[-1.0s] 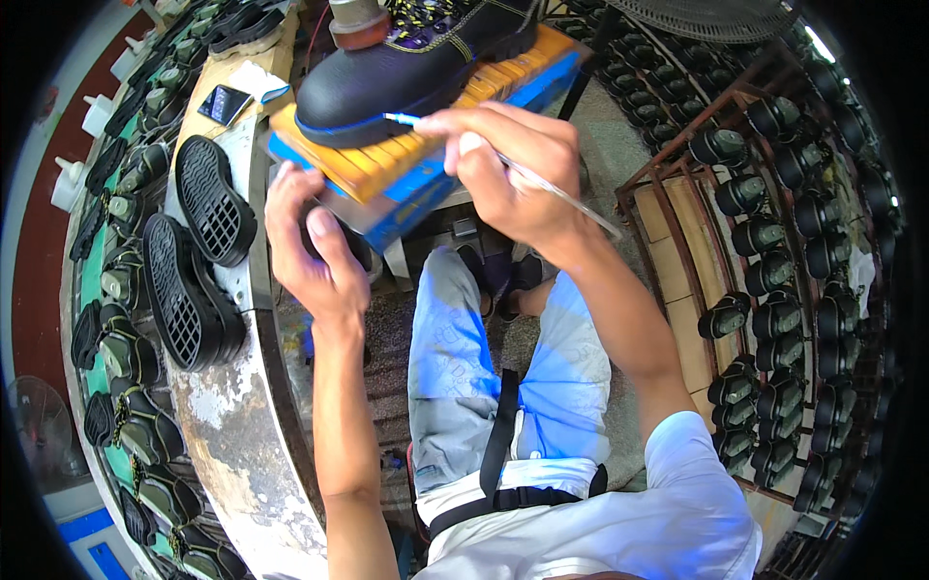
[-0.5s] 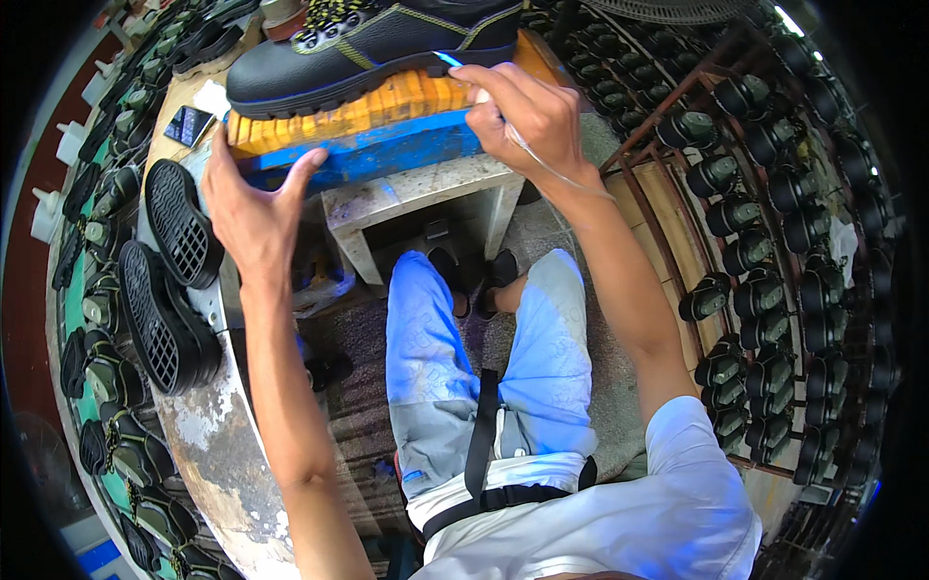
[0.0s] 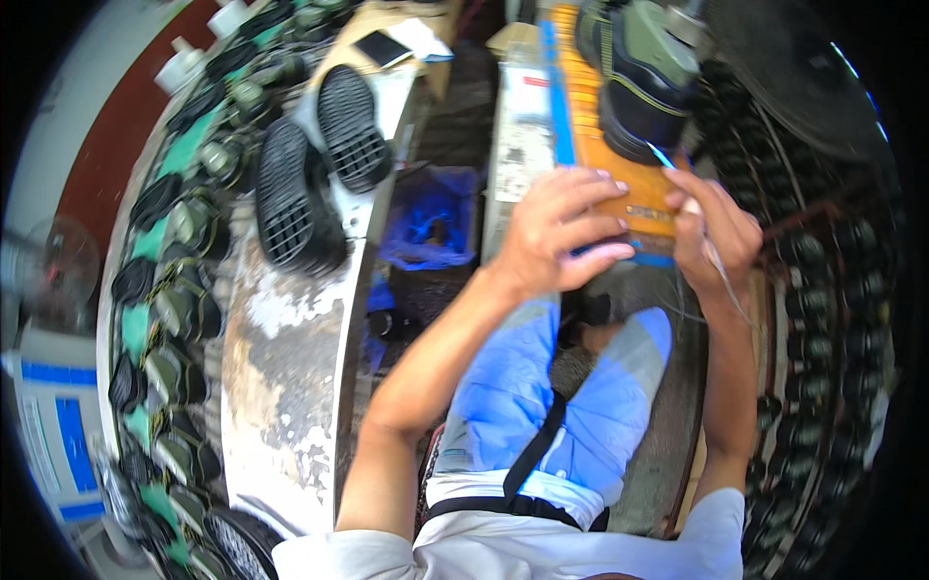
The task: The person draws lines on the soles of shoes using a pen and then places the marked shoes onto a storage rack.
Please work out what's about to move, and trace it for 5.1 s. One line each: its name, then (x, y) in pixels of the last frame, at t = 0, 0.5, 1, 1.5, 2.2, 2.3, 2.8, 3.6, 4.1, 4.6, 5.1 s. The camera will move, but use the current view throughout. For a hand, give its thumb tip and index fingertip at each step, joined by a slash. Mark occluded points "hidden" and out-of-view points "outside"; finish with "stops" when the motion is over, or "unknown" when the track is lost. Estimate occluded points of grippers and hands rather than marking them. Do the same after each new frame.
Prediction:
black shoe upper on green last: (642, 70) (623, 52) (618, 58) (589, 67) (625, 60) (625, 53) (775, 105) (677, 466) (741, 450) stops
blue marking pen on a cord: (672, 171) (608, 117) (686, 130) (773, 183) (687, 121) hidden hidden hidden hidden hidden (625, 395)
black rubber sole: (627, 146) (614, 106) (599, 104) (570, 107) (557, 48) (547, 58) outside (636, 78) (630, 81) (519, 173) (316, 157)
orange and blue swivel block: (610, 174) (582, 136) (588, 137) (558, 135) (573, 122) stops
left hand: (605, 232)/(610, 208) (478, 130)/(471, 110) (442, 105)/(453, 91) (427, 71)/(432, 58) (586, 81)/(567, 2) (596, 73)/(588, 3) (769, 133)/(778, 35) (656, 89)/(630, 42) (652, 95)/(640, 62) (588, 266)/(608, 233) (303, 179)/(317, 156)
right hand: (691, 202)/(673, 170) (622, 138)/(610, 112) (693, 154)/(689, 131) (775, 199)/(768, 181) (615, 129)/(668, 107) (624, 118)/(667, 95) (745, 157)/(728, 111) (650, 480)/(646, 470) (700, 443)/(682, 434) (641, 410)/(629, 405) (640, 389)/(626, 383)

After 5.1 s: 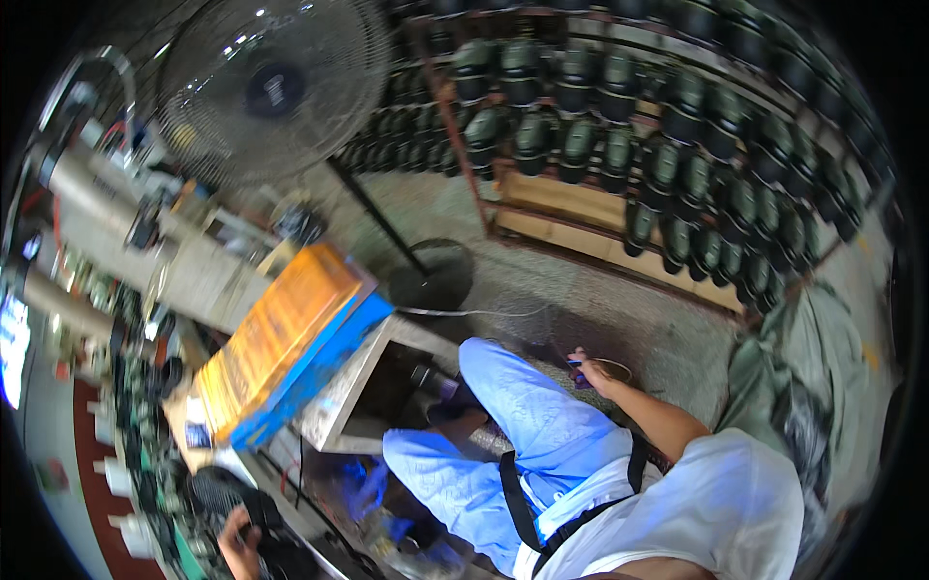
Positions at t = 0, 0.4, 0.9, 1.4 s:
blue marking pen on a cord: (576, 362) (587, 335) (497, 284) hidden
left hand: (256, 530)/(246, 514) (303, 518)/(291, 500) (407, 488)/(403, 462) (475, 358)/(471, 363)
right hand: (576, 348)/(568, 356) (594, 329)/(584, 329) (516, 285)/(503, 286) (459, 393)/(461, 384)

